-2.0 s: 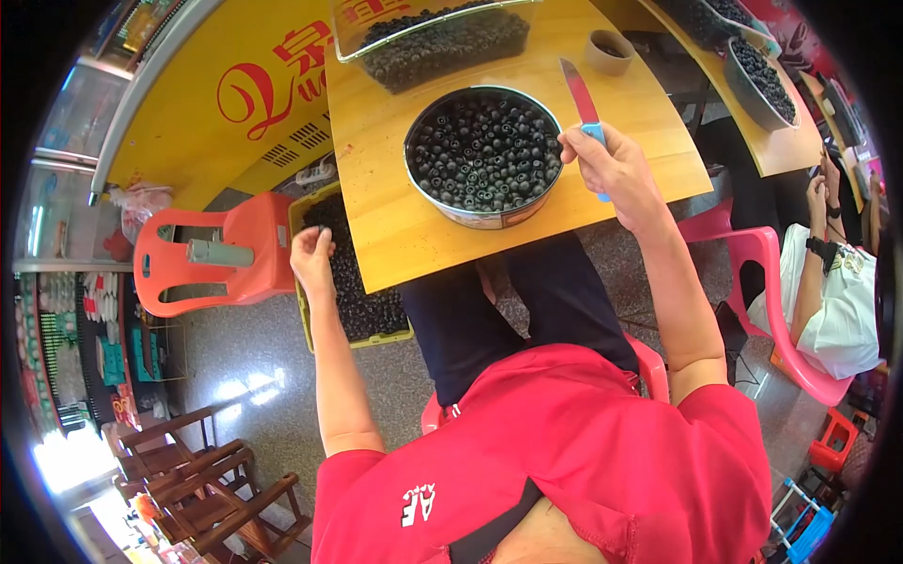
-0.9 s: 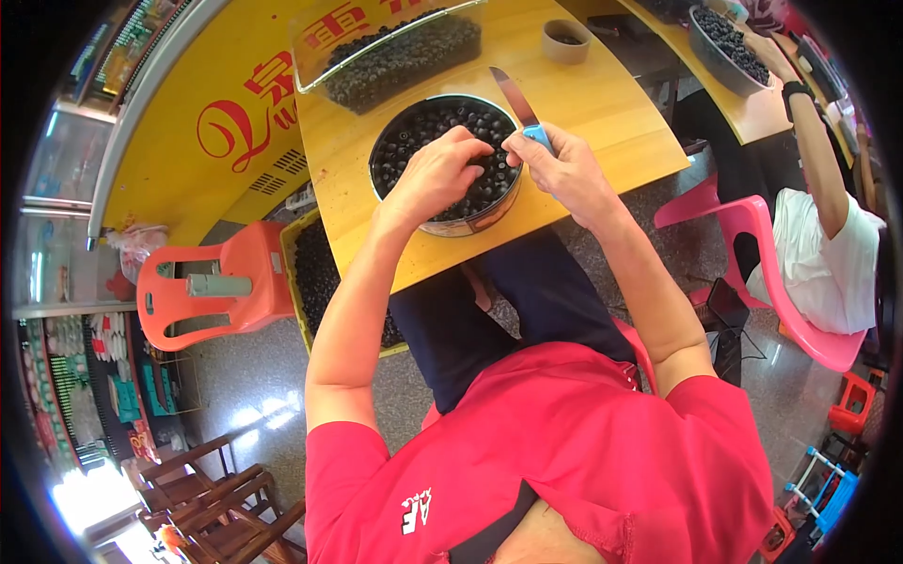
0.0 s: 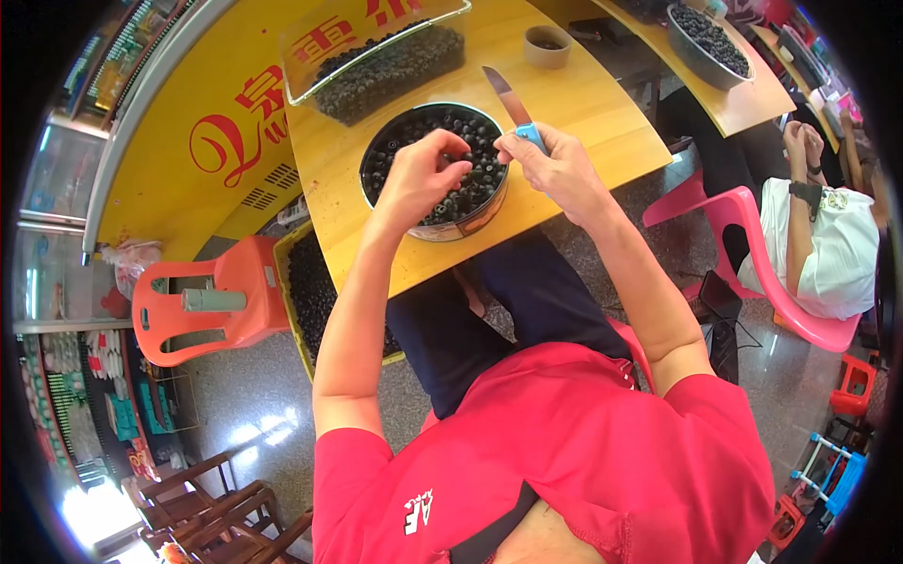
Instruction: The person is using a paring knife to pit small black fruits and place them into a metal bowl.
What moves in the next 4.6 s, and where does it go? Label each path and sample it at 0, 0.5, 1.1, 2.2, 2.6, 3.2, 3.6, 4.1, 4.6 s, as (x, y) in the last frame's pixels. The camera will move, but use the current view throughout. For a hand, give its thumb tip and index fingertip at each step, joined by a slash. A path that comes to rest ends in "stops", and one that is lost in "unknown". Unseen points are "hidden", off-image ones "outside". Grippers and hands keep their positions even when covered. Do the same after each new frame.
paring knife with blue handle: (525, 124) (486, 131) (477, 133) (459, 143) (466, 142) (457, 174) (457, 164) (455, 147) (539, 117)
small black fruit: hidden (450, 159) (447, 170) (431, 169) (434, 175) (429, 168) (422, 179) (428, 185) hidden
left hand: (467, 168)/(467, 153) (456, 172)/(450, 152) (446, 180)/(446, 167) (433, 180)/(433, 165) (435, 184)/(436, 168) (426, 179)/(430, 172) (417, 188)/(423, 178) (429, 196)/(425, 177) (304, 280)/(295, 273)
right hand: (506, 138)/(500, 146) (464, 150)/(461, 157) (459, 155)/(459, 168) (452, 162)/(456, 157) (449, 163)/(451, 180) (470, 179)/(468, 165) (471, 170)/(472, 159) (432, 169)/(440, 183) (519, 126)/(516, 133)

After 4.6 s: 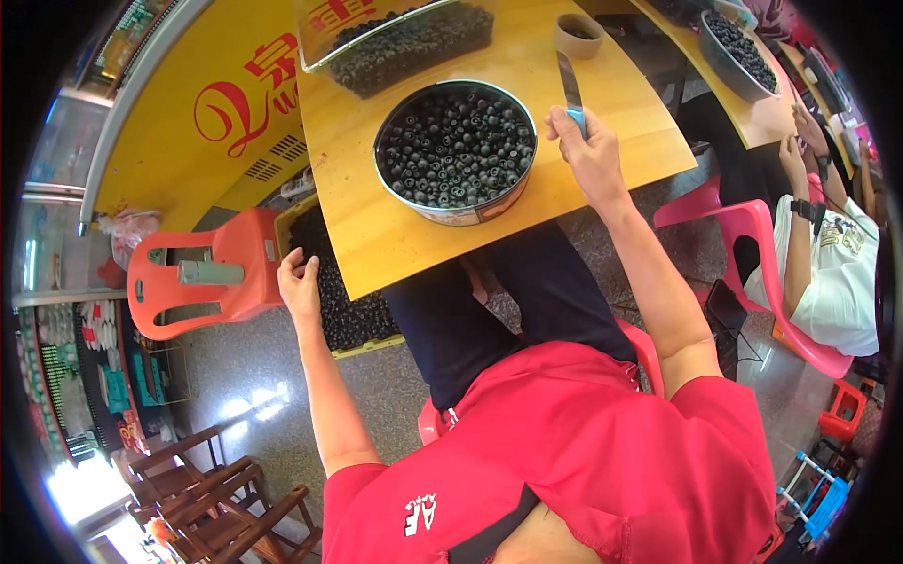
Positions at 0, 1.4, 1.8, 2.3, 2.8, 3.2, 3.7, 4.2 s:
paring knife with blue handle: (574, 107) (519, 119) (513, 117) (501, 148) (491, 158) (507, 133) (528, 122) (603, 126)
small black fruit: hidden hidden (472, 147) (467, 152) (468, 152) (470, 161) (365, 173) hidden
left hand: (308, 252)/(300, 245) (485, 156)/(476, 133) (475, 162)/(468, 147) (467, 160)/(468, 149) (468, 161)/(467, 151) (466, 172)/(466, 157) (368, 183)/(361, 170) (312, 216)/(305, 207)
right hand: (553, 113)/(548, 121) (490, 145)/(488, 146) (485, 138)/(480, 145) (493, 159)/(497, 146) (506, 166)/(503, 150) (493, 155)/(497, 162) (509, 137)/(503, 146) (583, 129)/(574, 137)

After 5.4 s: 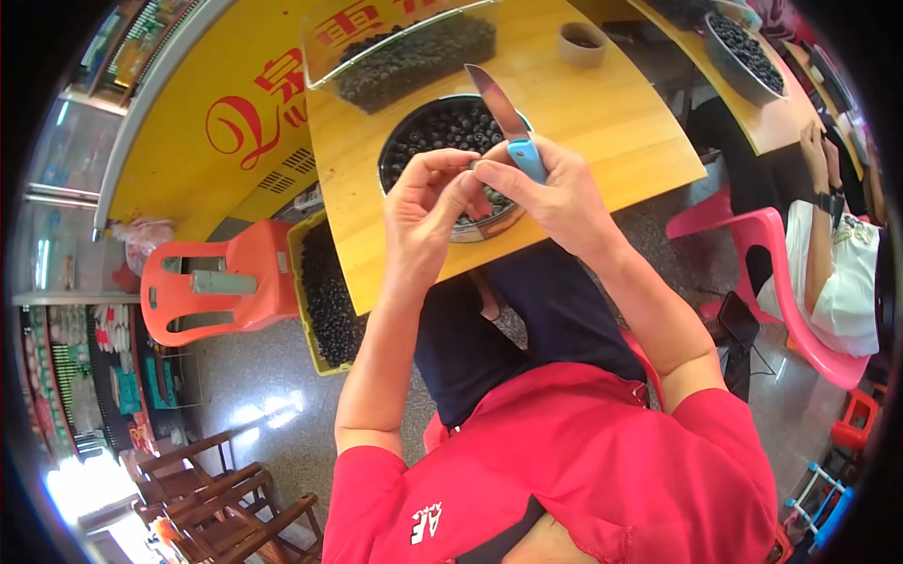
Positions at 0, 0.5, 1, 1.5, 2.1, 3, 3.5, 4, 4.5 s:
paring knife with blue handle: (518, 138) (508, 141) (499, 144) (498, 147) (476, 183) (495, 147) (494, 142) (479, 177) (551, 115)
small black fruit: (474, 165) (464, 175) (452, 174) (451, 178) (450, 174) (457, 175) (453, 177) (389, 194) (332, 214)
left hand: (468, 175)/(468, 157) (460, 186)/(458, 162) (447, 188)/(453, 165) (448, 191)/(450, 170) (446, 189)/(451, 167) (452, 187)/(454, 170) (453, 190)/(450, 171) (449, 182)/(449, 167) (336, 222)/(328, 209)
right hand: (477, 167)/(475, 171) (482, 159)/(476, 166) (473, 166)/(464, 166) (471, 170)/(469, 168) (490, 182)/(484, 168) (476, 174)/(478, 171) (470, 162)/(467, 175) (491, 179)/(484, 163) (538, 116)/(541, 112)

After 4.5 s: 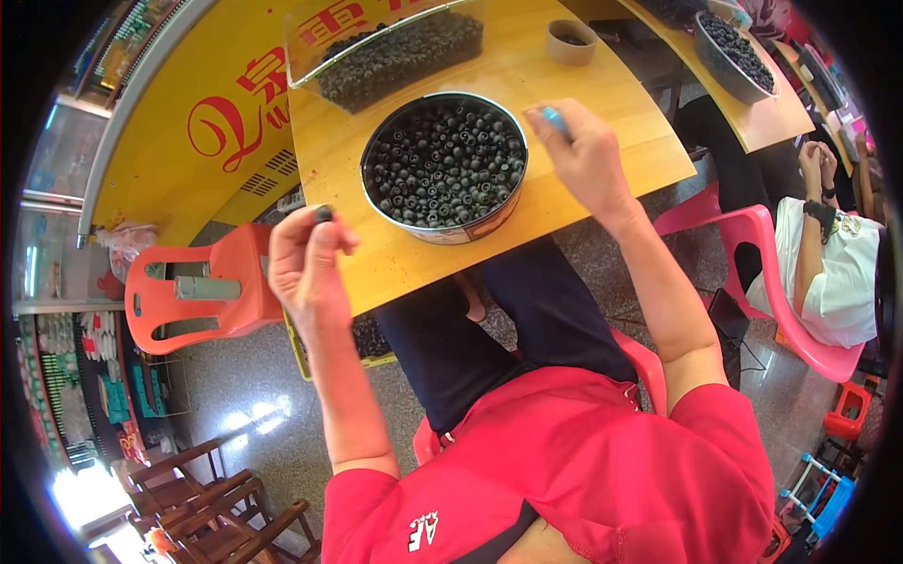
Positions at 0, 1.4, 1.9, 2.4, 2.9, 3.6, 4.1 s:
paring knife with blue handle: (549, 116) (587, 107) (588, 106) (586, 101) (595, 106) stops
left hand: (327, 223)/(319, 209) (450, 177)/(447, 172) (471, 191)/(469, 181) (467, 195)/(464, 181) (477, 164)/(471, 162) stops
right hand: (536, 117)/(538, 112) (573, 109)/(557, 116) (573, 108)/(557, 114) (570, 107)/(555, 111) (580, 102)/(566, 105) stops

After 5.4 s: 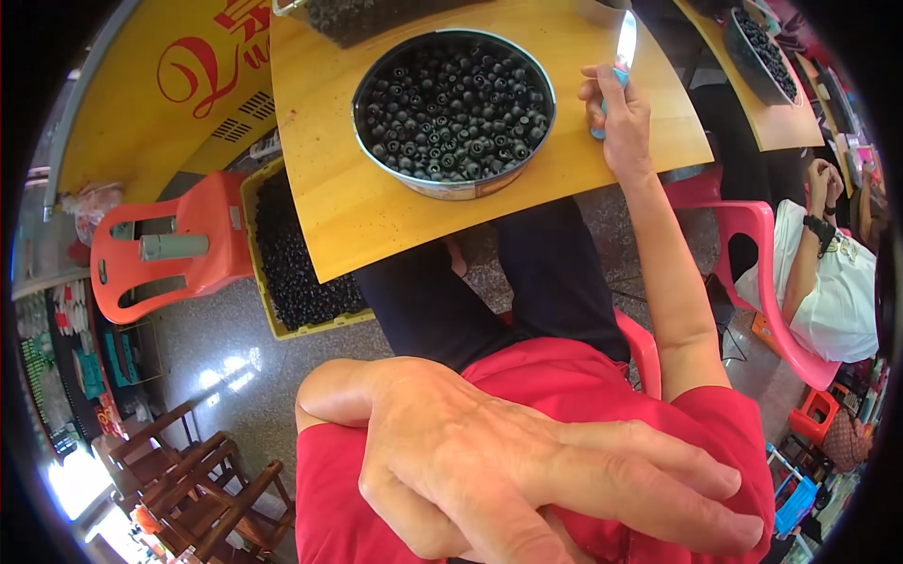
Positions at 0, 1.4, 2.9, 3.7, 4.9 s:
paring knife with blue handle: (621, 70) hidden (510, 44) (512, 47) (503, 77)
left hand: outside (478, 141)/(482, 123) (453, 104)/(453, 81) (458, 103)/(460, 76) (435, 103)/(441, 92)

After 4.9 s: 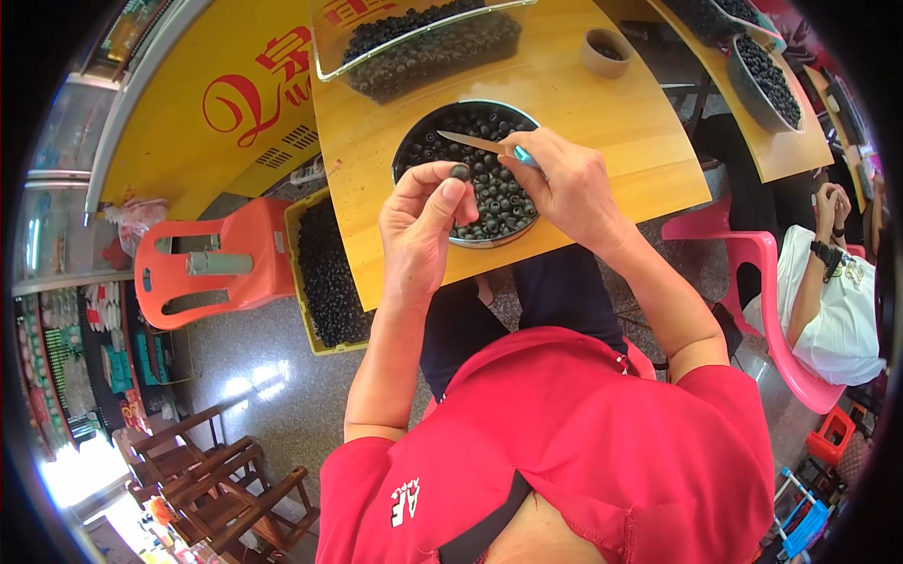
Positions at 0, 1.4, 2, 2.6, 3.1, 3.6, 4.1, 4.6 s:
paring knife with blue handle: (509, 151) (574, 135) (571, 144) (516, 136) (518, 138) (509, 175) (509, 176) (519, 152)
left hand: (454, 183)/(459, 171) (350, 199)/(348, 187) (497, 179)/(500, 160) (481, 177)/(473, 160) (478, 183)/(476, 169) (483, 182)/(480, 170) (486, 183)/(483, 167) (481, 189)/(480, 175)
right hand: (511, 158)/(515, 143) (563, 138)/(566, 131) (560, 153)/(554, 149) (491, 160)/(489, 168) (497, 160)/(495, 170) (518, 182)/(510, 158) (517, 183)/(512, 159) (509, 168)/(509, 159)

